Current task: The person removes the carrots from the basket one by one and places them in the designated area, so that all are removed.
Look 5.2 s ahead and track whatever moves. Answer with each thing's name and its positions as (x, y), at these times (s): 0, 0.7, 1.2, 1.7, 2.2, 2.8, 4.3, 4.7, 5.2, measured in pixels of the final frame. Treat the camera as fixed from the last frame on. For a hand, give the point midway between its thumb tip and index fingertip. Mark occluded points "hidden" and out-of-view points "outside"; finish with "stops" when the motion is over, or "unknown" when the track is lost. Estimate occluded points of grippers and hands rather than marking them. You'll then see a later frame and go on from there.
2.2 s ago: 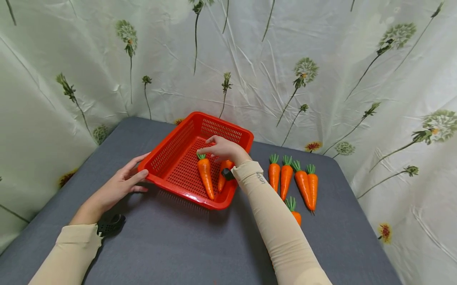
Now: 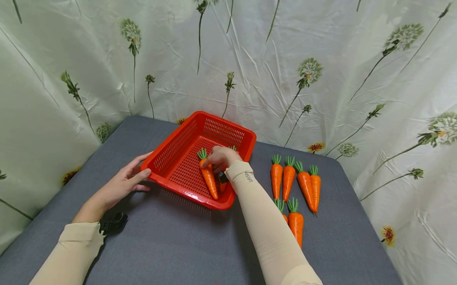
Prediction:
orange toy carrot: (208, 175) (209, 174) (214, 171) (219, 166) (224, 165) (230, 162) (261, 178) (272, 186) (284, 197)
right hand: (201, 166) (204, 163) (207, 161) (211, 155) (218, 152) (223, 148) (258, 160) (270, 169) (283, 179)

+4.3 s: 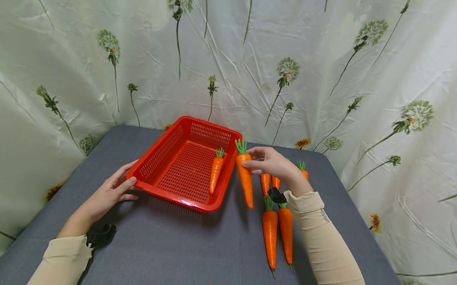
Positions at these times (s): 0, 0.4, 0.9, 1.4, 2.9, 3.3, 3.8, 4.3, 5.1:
orange toy carrot: (246, 177) (257, 184) (270, 194) (285, 206) (303, 231) (303, 232) (301, 235) stops
right hand: (242, 159) (254, 167) (268, 177) (283, 189) (302, 213) (302, 215) (300, 218) (298, 217) (303, 211)

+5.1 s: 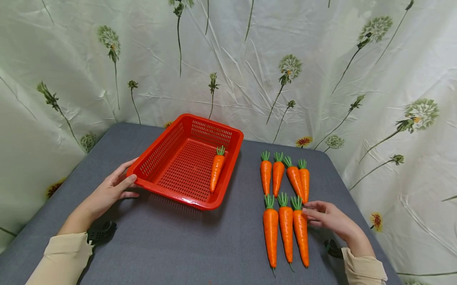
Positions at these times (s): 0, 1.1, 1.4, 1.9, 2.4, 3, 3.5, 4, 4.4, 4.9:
orange toy carrot: (216, 169) (216, 169) (216, 169) (216, 169) (216, 169) (216, 169) (216, 169) (216, 169) (210, 167) (206, 167)
right hand: (304, 209) (278, 172) (265, 161) (244, 148) (228, 143) (215, 145) (210, 147) (209, 142) (208, 146) (206, 153)

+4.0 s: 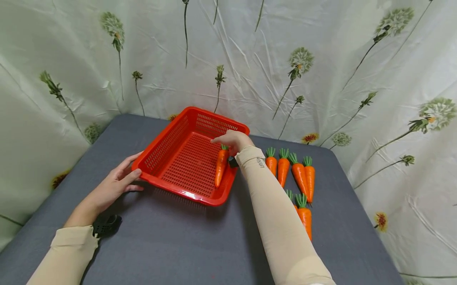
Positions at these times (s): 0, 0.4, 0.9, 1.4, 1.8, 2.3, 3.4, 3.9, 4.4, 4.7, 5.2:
orange toy carrot: (221, 165) (215, 162) (211, 162) (211, 163) (209, 165) (206, 165) (206, 152) (212, 150) (218, 149) (223, 150) (233, 153)
right hand: (215, 138) (213, 141) (212, 148) (209, 154) (205, 156) (203, 155) (201, 143) (206, 139) (214, 138) (218, 138) (229, 141)

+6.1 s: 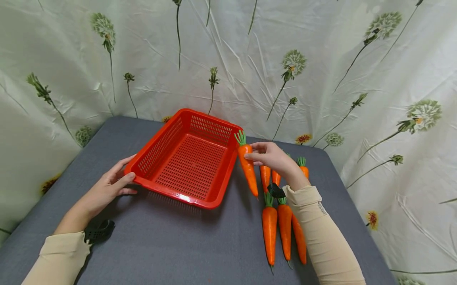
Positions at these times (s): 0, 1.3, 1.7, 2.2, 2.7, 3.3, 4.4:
orange toy carrot: (248, 166) (283, 184) (294, 194) (305, 206) (314, 220) (313, 231) (316, 236)
right hand: (245, 152) (281, 171) (296, 181) (307, 193) (315, 205) (313, 215) (314, 217)

